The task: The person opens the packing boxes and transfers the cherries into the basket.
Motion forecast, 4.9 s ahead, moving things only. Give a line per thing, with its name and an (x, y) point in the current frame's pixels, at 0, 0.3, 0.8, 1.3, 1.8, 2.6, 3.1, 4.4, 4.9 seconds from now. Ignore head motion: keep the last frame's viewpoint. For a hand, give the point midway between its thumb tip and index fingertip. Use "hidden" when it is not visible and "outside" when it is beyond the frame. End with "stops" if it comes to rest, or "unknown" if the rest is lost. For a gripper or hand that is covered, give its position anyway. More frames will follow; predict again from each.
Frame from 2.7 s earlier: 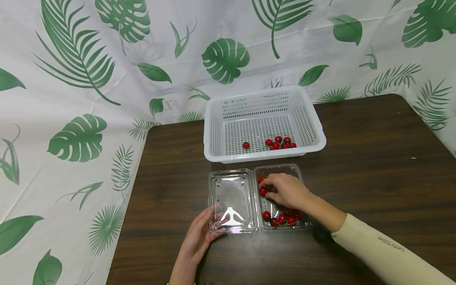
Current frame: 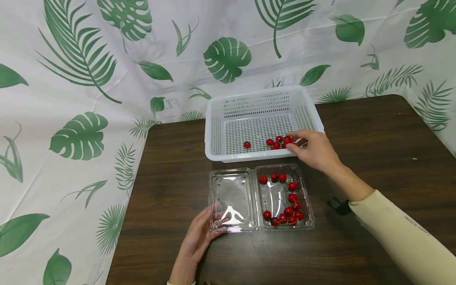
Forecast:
red cherry: (263, 180) (263, 180) (263, 180) (263, 180) (263, 185) (264, 189) (268, 176) (288, 141) (289, 140)
right hand: (290, 141) (291, 140) (286, 147) (268, 178) (264, 185) (264, 190) (269, 178) (290, 142) (291, 141)

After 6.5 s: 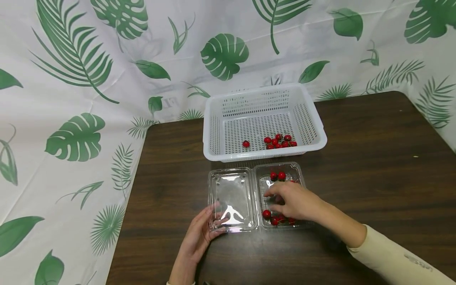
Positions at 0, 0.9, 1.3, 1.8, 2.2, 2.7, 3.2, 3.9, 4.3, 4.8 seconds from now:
red cherry: (266, 214) (267, 210) (270, 202) (275, 185) (281, 170) (287, 149) (287, 143) (287, 142) hidden hidden
right hand: (270, 203) (267, 211) (270, 203) (276, 188) (283, 173) (289, 151) (289, 145) (290, 143) (289, 148) (275, 209)

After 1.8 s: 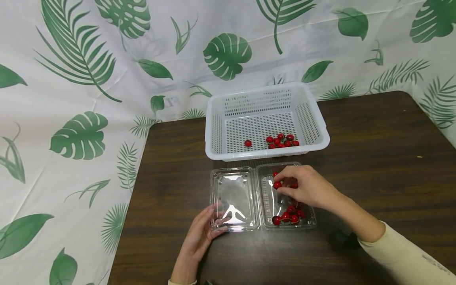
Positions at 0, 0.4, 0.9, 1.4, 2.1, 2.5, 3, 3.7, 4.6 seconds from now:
red cherry: (277, 185) (284, 170) (289, 148) (289, 143) (289, 142) hidden hidden hidden hidden
red cherry: (276, 220) (276, 220) (276, 220) (276, 220) (276, 220) (276, 220) (276, 220) (276, 220) (271, 203)
right hand: (278, 187) (285, 173) (292, 151) (291, 145) (293, 143) (291, 148) (277, 209) (276, 219) (273, 203)

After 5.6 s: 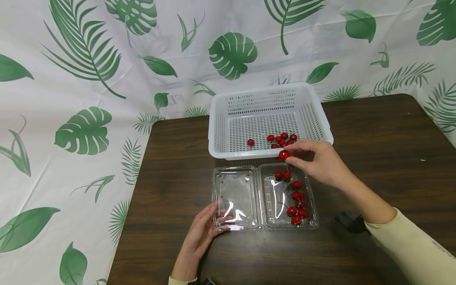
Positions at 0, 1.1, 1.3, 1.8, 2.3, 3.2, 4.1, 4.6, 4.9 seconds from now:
red cherry: (284, 155) (294, 133) (295, 133) hidden hidden hidden hidden hidden hidden
red cherry: (296, 220) (296, 220) (296, 220) (296, 220) (296, 220) hidden (292, 219) (286, 205) (287, 188)
right hand: (288, 156) (298, 132) (299, 131) (300, 133) (302, 143) (285, 213) (287, 213) (283, 197) (287, 181)

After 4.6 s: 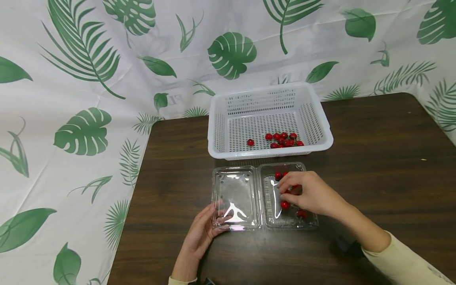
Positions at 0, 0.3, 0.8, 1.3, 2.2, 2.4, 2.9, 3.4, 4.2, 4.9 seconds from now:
red cherry: (285, 205) (287, 188) (294, 150) (297, 142) (297, 129) stops
red cherry: (278, 176) (278, 176) (278, 176) (278, 176) (278, 176) (278, 176) (278, 176) (278, 178) (278, 182) (277, 188)
right hand: (283, 197) (286, 181) (298, 141) (302, 131) (307, 135) (305, 141) (287, 175) (278, 181) (276, 186) (276, 189)

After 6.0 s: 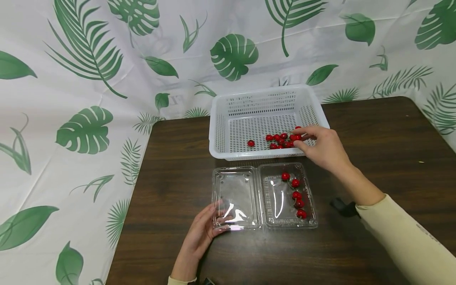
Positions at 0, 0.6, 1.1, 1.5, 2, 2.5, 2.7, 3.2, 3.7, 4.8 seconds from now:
red cherry: (285, 177) (285, 177) (285, 177) (285, 176) (281, 178) (274, 193) (273, 194) (275, 185) (287, 155) hidden
right hand: (297, 138) (302, 142) (294, 159) (283, 179) (280, 181) (270, 193) (269, 195) (273, 186) (287, 157) (301, 142)

